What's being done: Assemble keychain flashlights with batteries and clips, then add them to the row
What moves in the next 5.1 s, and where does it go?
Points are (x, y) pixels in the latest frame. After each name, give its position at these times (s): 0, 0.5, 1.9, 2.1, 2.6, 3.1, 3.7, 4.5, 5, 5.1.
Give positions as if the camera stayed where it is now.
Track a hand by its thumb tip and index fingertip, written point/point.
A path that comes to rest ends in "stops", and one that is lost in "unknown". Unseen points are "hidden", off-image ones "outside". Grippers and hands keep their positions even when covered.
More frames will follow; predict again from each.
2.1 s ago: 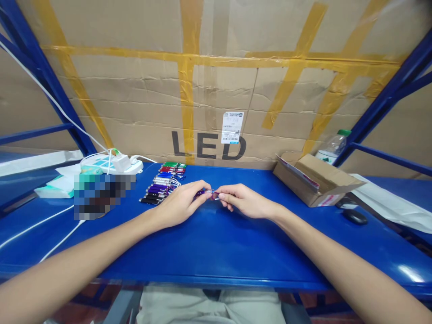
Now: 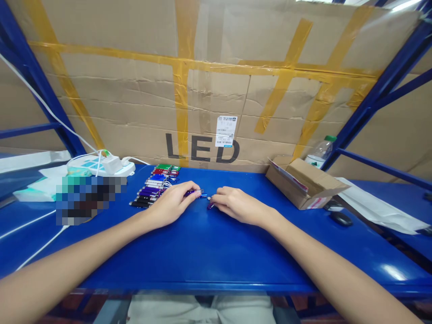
purple keychain flashlight: (190, 193) (189, 193) (191, 196) (191, 196) (193, 197) (193, 201) (195, 206) (194, 197) stops
purple carabiner clip: (211, 205) hidden (213, 209) (212, 208) (211, 207) (210, 205) (209, 204) (205, 196) stops
left hand: (202, 191)/(200, 194) (202, 191)/(200, 195) (204, 197)/(203, 198) (203, 197)/(202, 199) (204, 199)/(204, 199) (204, 204)/(205, 205) (205, 211)/(205, 209) (207, 203)/(203, 201) (207, 202)/(201, 199) (206, 201)/(200, 199)
right hand: (216, 205)/(213, 207) (212, 206)/(209, 207) (217, 208)/(212, 211) (216, 207)/(214, 210) (214, 205)/(212, 209) (213, 205)/(212, 207) (212, 206)/(211, 207) (207, 196)/(202, 197) stops

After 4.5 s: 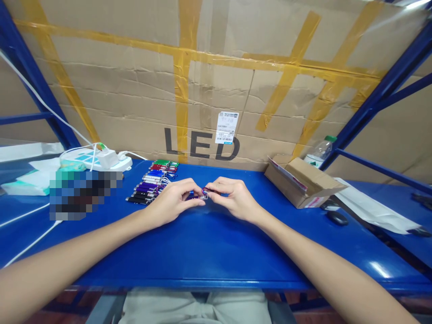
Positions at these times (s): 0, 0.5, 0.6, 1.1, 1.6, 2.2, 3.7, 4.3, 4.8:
purple keychain flashlight: (193, 194) (193, 194) (193, 193) (194, 187) (195, 198) (199, 216) stops
purple carabiner clip: (205, 193) (205, 193) (205, 192) (208, 188) (214, 197) (219, 219) stops
left hand: (207, 201)/(202, 198) (206, 199)/(200, 196) (205, 198)/(199, 196) (202, 190)/(200, 189) (202, 201)/(205, 198) (204, 218)/(202, 216) (201, 197)/(200, 193) (202, 201)/(203, 197) (203, 203)/(206, 200)
right hand: (207, 194)/(201, 194) (207, 194)/(200, 193) (207, 194)/(200, 193) (212, 192)/(203, 187) (216, 194)/(215, 201) (218, 217)/(232, 222) (216, 203)/(211, 203) (217, 201)/(211, 197) (212, 197)/(206, 186)

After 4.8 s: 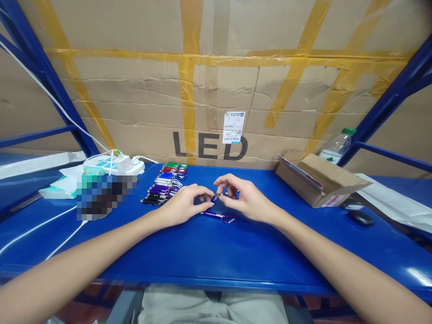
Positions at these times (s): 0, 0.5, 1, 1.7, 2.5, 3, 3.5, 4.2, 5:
silver button battery: (227, 192) (227, 192) (227, 192) (227, 192) hidden hidden hidden hidden (214, 191)
left hand: (213, 203)/(215, 200) (215, 204)/(216, 201) (214, 204)/(215, 200) (212, 199)/(216, 197) (211, 200)/(214, 196) (211, 201)/(214, 197) (210, 201)/(213, 197) (211, 199)/(216, 198) (208, 195)/(211, 192)
right hand: (221, 197)/(215, 186) (220, 197)/(215, 186) (219, 198)/(213, 187) (228, 194)/(220, 188) (224, 202)/(216, 194) (222, 195)/(214, 187) (219, 195)/(212, 187) (229, 194)/(221, 191) (221, 197)/(214, 195)

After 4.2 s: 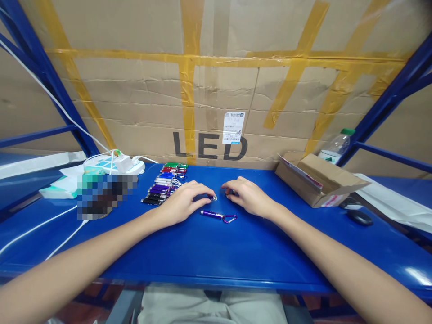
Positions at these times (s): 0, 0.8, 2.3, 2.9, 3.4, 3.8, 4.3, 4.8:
left hand: (211, 200)/(216, 198) (209, 196)/(211, 193) (210, 195)/(214, 188) (211, 197)/(213, 193) stops
right hand: (230, 195)/(221, 192) (221, 197)/(215, 196) (236, 190)/(234, 191) (220, 189)/(221, 191) (220, 193)/(221, 195) (218, 195)/(220, 198) stops

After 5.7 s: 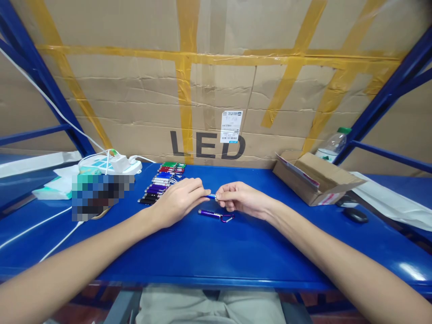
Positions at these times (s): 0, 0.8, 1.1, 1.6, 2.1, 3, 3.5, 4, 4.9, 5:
blue carabiner clip: hidden hidden hidden hidden hidden hidden hidden (230, 190) (217, 192) (217, 193)
right hand: (215, 198)/(220, 201) (217, 194)/(217, 200) (215, 194)/(218, 202) (233, 187)/(235, 187) (232, 191)/(232, 190) (239, 188)/(235, 191) (234, 189)/(235, 194) (234, 191)/(231, 191) (217, 194)/(215, 191) (217, 193)/(215, 189)

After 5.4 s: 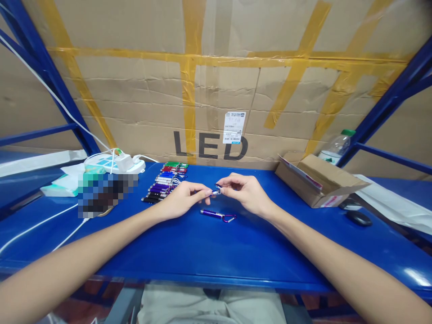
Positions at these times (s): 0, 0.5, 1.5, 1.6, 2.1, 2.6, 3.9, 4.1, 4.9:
blue keychain flashlight: (211, 193) (211, 191) (208, 184) (208, 184) (205, 183) (207, 183) (205, 182) (204, 186) (214, 208)
blue carabiner clip: (218, 188) (218, 187) (219, 182) (219, 182) (221, 181) (221, 181) (223, 182) (224, 185) (226, 206)
flashlight end cap: (215, 193) (215, 191) (212, 183) (212, 183) (213, 182) (213, 182) (212, 181) (213, 186) (220, 207)
left hand: (214, 191)/(211, 203) (215, 190)/(214, 200) (211, 183)/(210, 193) (212, 184)/(211, 191) (211, 187)/(210, 184) (210, 183)/(205, 195) (208, 183)/(207, 183) (209, 187)/(209, 187) (214, 207)/(218, 206)
right hand: (219, 190)/(217, 187) (219, 188)/(217, 183) (221, 185)/(217, 181) (222, 185)/(217, 180) (225, 182)/(219, 179) (225, 183)/(219, 182) (224, 182)/(223, 179) (226, 182)/(222, 181) (231, 203)/(230, 206)

